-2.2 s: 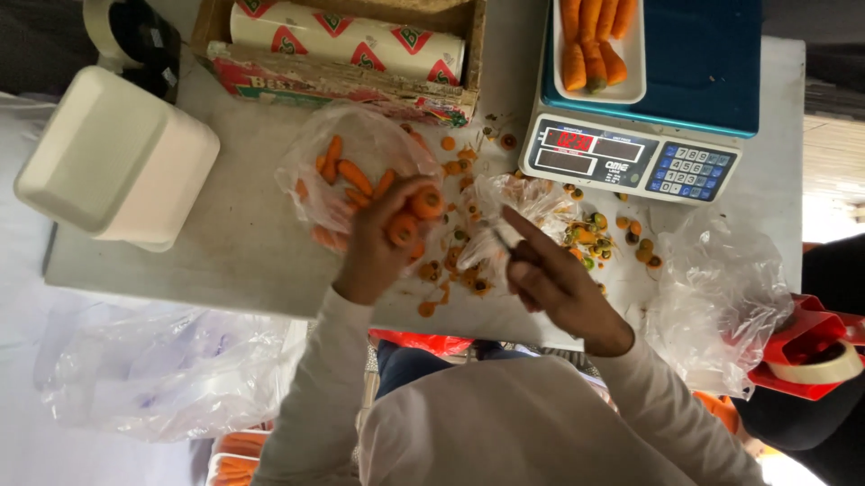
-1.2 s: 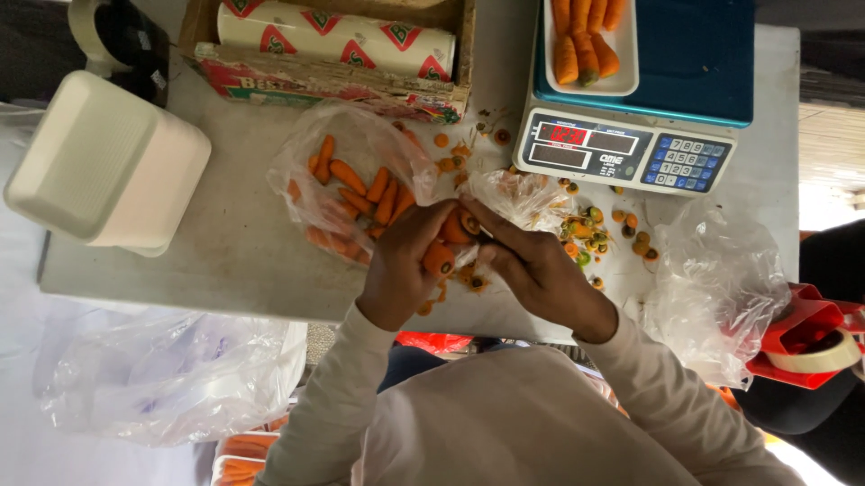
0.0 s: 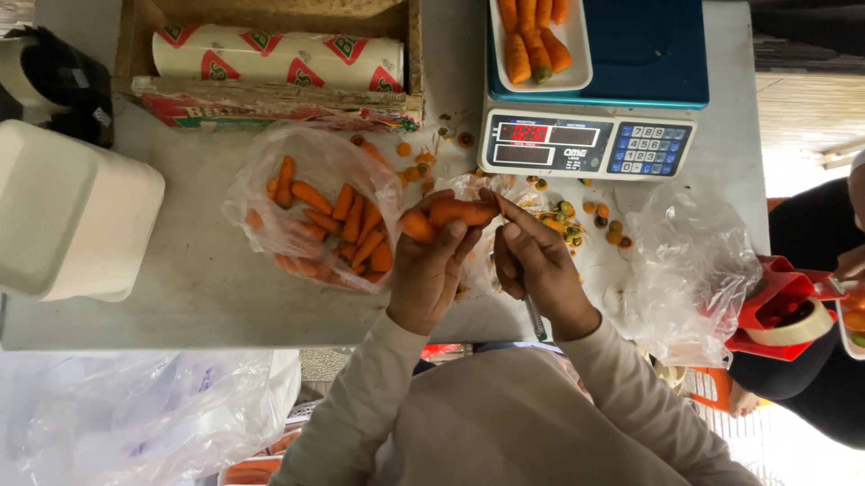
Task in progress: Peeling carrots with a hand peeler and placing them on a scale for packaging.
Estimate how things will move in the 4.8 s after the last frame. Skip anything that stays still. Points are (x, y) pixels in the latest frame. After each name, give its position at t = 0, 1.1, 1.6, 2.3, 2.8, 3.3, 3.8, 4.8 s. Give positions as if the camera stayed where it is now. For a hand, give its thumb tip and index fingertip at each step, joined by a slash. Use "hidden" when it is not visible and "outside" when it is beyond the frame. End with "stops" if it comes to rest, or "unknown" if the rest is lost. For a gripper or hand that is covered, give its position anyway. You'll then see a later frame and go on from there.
small knife with green-tipped handle: (530, 300) (497, 258) (499, 252) (564, 292) (529, 299) (538, 295) (547, 274) (541, 257)
handful of carrots: (449, 216) (472, 237) (472, 239) (480, 217) (472, 208) (488, 214) (497, 206) (497, 173)
left hand: (458, 221)/(449, 191) (482, 242)/(489, 228) (481, 239)/(485, 233) (424, 173)/(504, 176) (451, 191)/(478, 153) (452, 198)/(501, 158) (431, 183)/(489, 151) (470, 139)/(497, 120)
right hand: (514, 226)/(489, 192) (511, 270)/(489, 215) (509, 264)/(485, 222) (564, 220)/(551, 184) (522, 234)/(499, 193) (530, 222)/(512, 191) (540, 229)/(543, 198) (555, 224)/(562, 238)

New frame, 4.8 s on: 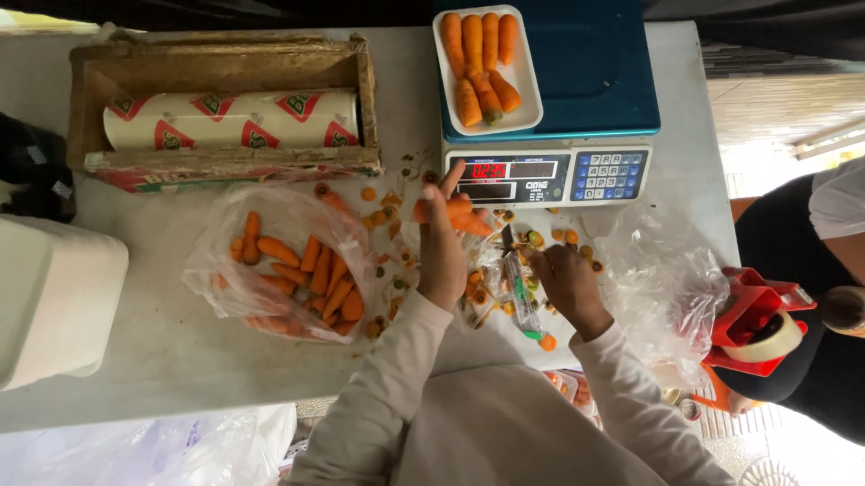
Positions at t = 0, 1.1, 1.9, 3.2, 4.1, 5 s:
handful of carrots: (456, 216) (453, 198) hidden (368, 185) (353, 203) (330, 221)
small trimmed carrot: hidden (529, 80) (513, 92) (519, 85) (515, 88) (707, 101)
white foam tray filled with carrots: (487, 70) (487, 70) (487, 70) (487, 70) (482, 72) (684, 80)
left hand: (423, 189)/(453, 163) (494, 212)/(447, 149) (466, 138)/(454, 106) (381, 192)/(362, 155) (364, 213)/(350, 179) (334, 226)/(333, 201)
right hand: (525, 254)/(534, 266) (530, 74)/(527, 70) (527, 87)/(521, 91) (597, 170)/(592, 173) (531, 115)/(526, 102) (699, 136)/(703, 125)

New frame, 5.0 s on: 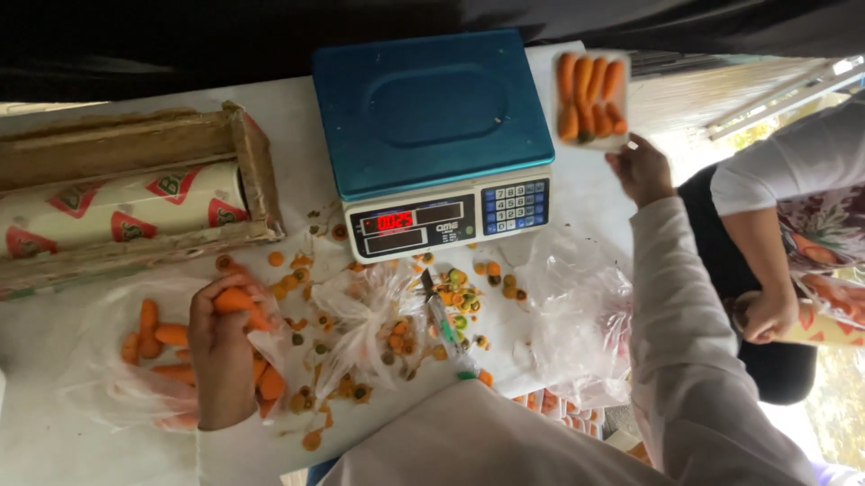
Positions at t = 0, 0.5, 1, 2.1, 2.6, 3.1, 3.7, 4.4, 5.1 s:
handful of carrots: (239, 302) hidden hidden (211, 338) (338, 249) (399, 122) (404, 118) hidden hidden
white foam tray filled with carrots: (592, 99) (590, 117) hidden (568, 137) (568, 137) (568, 137) (568, 137) hidden hidden
white foam tray: outside outside outside (435, 148) (382, 151) (406, 135) (420, 139) hidden hidden
left hand: (242, 310)/(239, 282) outside outside (220, 353)/(201, 328) (327, 266)/(313, 239) (380, 178)/(364, 152) (266, 361)/(260, 335) (342, 386)/(320, 341) outside
right hand: (615, 148)/(618, 136) (609, 179)/(628, 182) (460, 182)/(448, 164) (468, 140)/(475, 125) (363, 235)/(347, 210) (391, 118)/(399, 107) (434, 130)/(447, 125) (490, 324)/(506, 298) (408, 485)/outside

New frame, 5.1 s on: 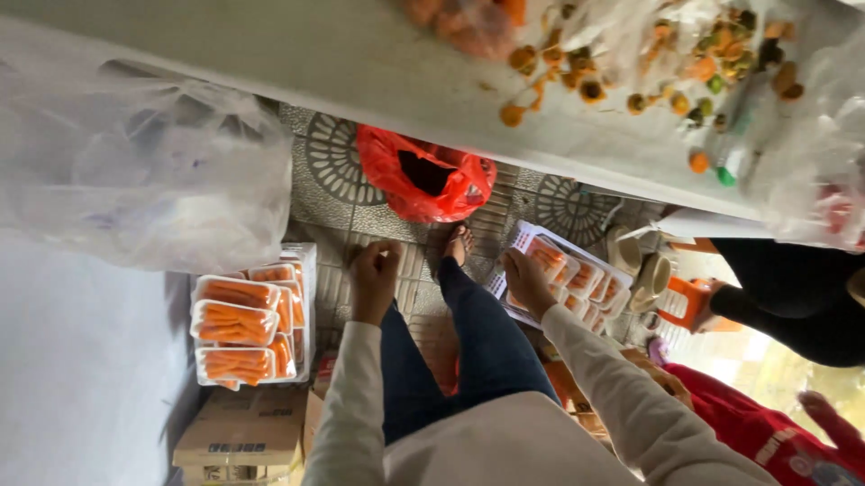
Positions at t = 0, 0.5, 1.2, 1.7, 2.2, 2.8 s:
red plastic bag: (426, 173) (426, 173) (418, 164) (406, 165) (406, 175) (394, 189)
left hand: (399, 251)/(399, 249) (358, 216)/(356, 209) (392, 160)/(363, 152) (354, 174)/(350, 165) (347, 203)/(350, 213) (329, 212)/(335, 225)
right hand: (500, 256)/(497, 263) (436, 252)/(436, 244) (456, 164)/(482, 140) (486, 145)/(482, 147) (414, 182)/(411, 184) (426, 196)/(435, 189)

